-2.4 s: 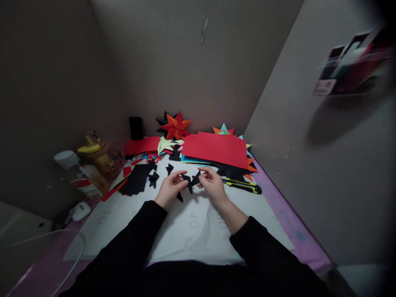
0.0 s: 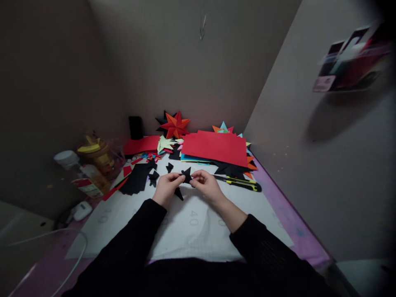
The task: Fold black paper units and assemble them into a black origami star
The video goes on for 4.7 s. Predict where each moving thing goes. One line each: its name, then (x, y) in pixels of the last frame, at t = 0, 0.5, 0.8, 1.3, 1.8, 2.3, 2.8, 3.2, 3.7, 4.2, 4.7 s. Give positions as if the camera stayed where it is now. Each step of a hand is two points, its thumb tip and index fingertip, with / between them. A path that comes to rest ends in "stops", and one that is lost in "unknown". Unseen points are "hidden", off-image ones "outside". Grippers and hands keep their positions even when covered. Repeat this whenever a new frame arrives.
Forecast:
black folded paper unit: (186, 174) (184, 173) (186, 175) (188, 174) (185, 176) (189, 180) (189, 179) (189, 180) stops
left hand: (185, 177)/(185, 179) (182, 174)/(177, 173) (185, 176)/(182, 174) (186, 180)/(187, 175) (187, 178)/(186, 181) (189, 179)/(187, 182) (188, 178)/(186, 181) (189, 179)/(186, 181) (189, 180)/(188, 184) (187, 178)/(182, 184) (187, 178)/(185, 177)
right hand: (191, 181)/(193, 177) (197, 176)/(195, 175) (195, 177)/(196, 175) (192, 178)/(194, 179) (192, 177)/(193, 177) (195, 174)/(197, 178) (199, 175)/(199, 173) (198, 177)/(197, 175) (194, 179)/(193, 177) stops

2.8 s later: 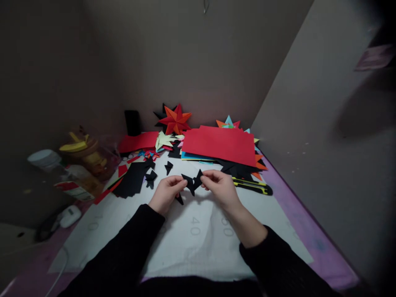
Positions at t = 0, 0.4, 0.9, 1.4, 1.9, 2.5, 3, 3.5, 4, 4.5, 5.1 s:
black folded paper unit: (197, 179) (196, 180) (195, 180) (189, 180) (192, 182) (191, 182) (191, 182) (191, 185) (190, 182) (192, 178) (195, 177)
left hand: (188, 181)/(186, 184) (189, 182)/(186, 184) (190, 183)/(188, 187) (187, 181)/(181, 188) (187, 181)/(185, 180) (180, 189)/(185, 190) (184, 191)/(187, 192) (188, 182)/(185, 179) (189, 183)/(182, 190) (188, 181)/(185, 176) (170, 175)/(168, 174)
right hand: (201, 177)/(201, 175) (199, 180)/(199, 177) (195, 182)/(194, 180) (193, 182)/(192, 174) (194, 183)/(192, 179) (199, 184)/(193, 180) (197, 183)/(193, 179) (192, 185)/(195, 190) (197, 176)/(194, 182) (192, 183)/(194, 187) (198, 178)/(199, 181)

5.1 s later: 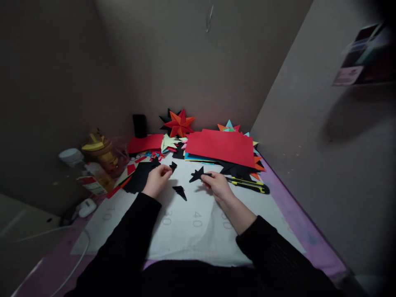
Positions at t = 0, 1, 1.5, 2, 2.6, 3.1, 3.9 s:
black folded paper unit: (197, 175) (195, 178) (195, 179) (193, 184) (193, 184) (193, 183) (195, 181)
black folded paper unit: (180, 192) (186, 180) (186, 182) (187, 187) (187, 188) (188, 188) (187, 185)
left hand: (175, 173)/(174, 173) (184, 178)/(181, 176) (184, 179)/(182, 179) (186, 182)/(186, 181) (190, 179)/(188, 177) (193, 180)/(188, 185) (192, 180)/(188, 186)
right hand: (201, 176)/(201, 179) (199, 179)/(199, 180) (199, 181)/(199, 181) (198, 185)/(198, 186) (193, 185)/(196, 186) (194, 185)/(197, 189) (197, 178)/(197, 183)

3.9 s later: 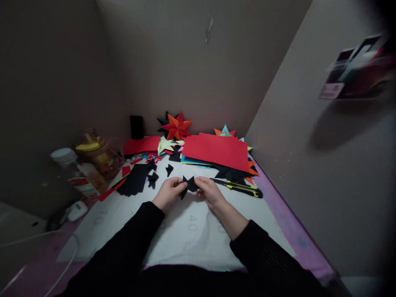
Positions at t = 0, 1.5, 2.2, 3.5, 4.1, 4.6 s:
black folded paper unit: (169, 170) (184, 177) (186, 177) (187, 180) (188, 180) (190, 181)
left hand: (189, 183)/(184, 189) (188, 177)/(184, 181) (189, 180)/(183, 182) (189, 184)/(184, 189) (188, 182)/(186, 181) (189, 181)/(188, 183)

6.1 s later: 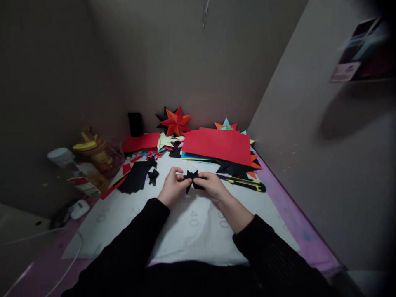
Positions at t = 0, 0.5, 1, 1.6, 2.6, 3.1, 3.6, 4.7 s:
black folded paper unit: (192, 180) (197, 177) (196, 178) (195, 177) (191, 186) (192, 184) (193, 184) (198, 173)
black folded paper piece: (152, 163) (152, 163) (161, 158) (175, 152) (184, 166) (187, 172) (187, 174) (181, 177)
small spiky black paper piece: (153, 177) (153, 177) (153, 176) (160, 181) stops
left hand: (192, 180)/(183, 173) (184, 180)/(181, 175) (158, 163)/(153, 161) (171, 152)/(165, 156) (182, 166)/(176, 176) (190, 177)/(185, 165) (186, 172)/(191, 174) (185, 170)/(181, 171)
right hand: (194, 180)/(196, 182) (200, 176)/(207, 181) (200, 177)/(207, 181) (199, 175)/(204, 180) (194, 184)/(198, 187) (195, 182)/(196, 184) (197, 182)/(196, 183) (203, 173)/(205, 178)

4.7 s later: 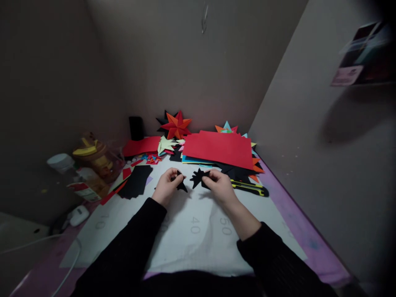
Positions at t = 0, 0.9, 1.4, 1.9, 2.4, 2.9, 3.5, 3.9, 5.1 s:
black folded paper piece: (181, 182) (189, 182) stops
left hand: (185, 175)/(182, 176) (190, 180)/(186, 181) (191, 179)/(186, 183) (191, 180)/(187, 181) (190, 180)/(189, 181) (192, 182)/(187, 180) (192, 180)/(187, 177) (190, 178)/(189, 178) (188, 182)/(186, 183)
right hand: (204, 178)/(206, 183) (203, 180)/(205, 184) (198, 181)/(201, 186) (196, 184)/(195, 185) (198, 184)/(196, 185) (196, 185)/(196, 185) (196, 185)/(199, 188) (199, 184)/(198, 184) (198, 185)/(197, 185)

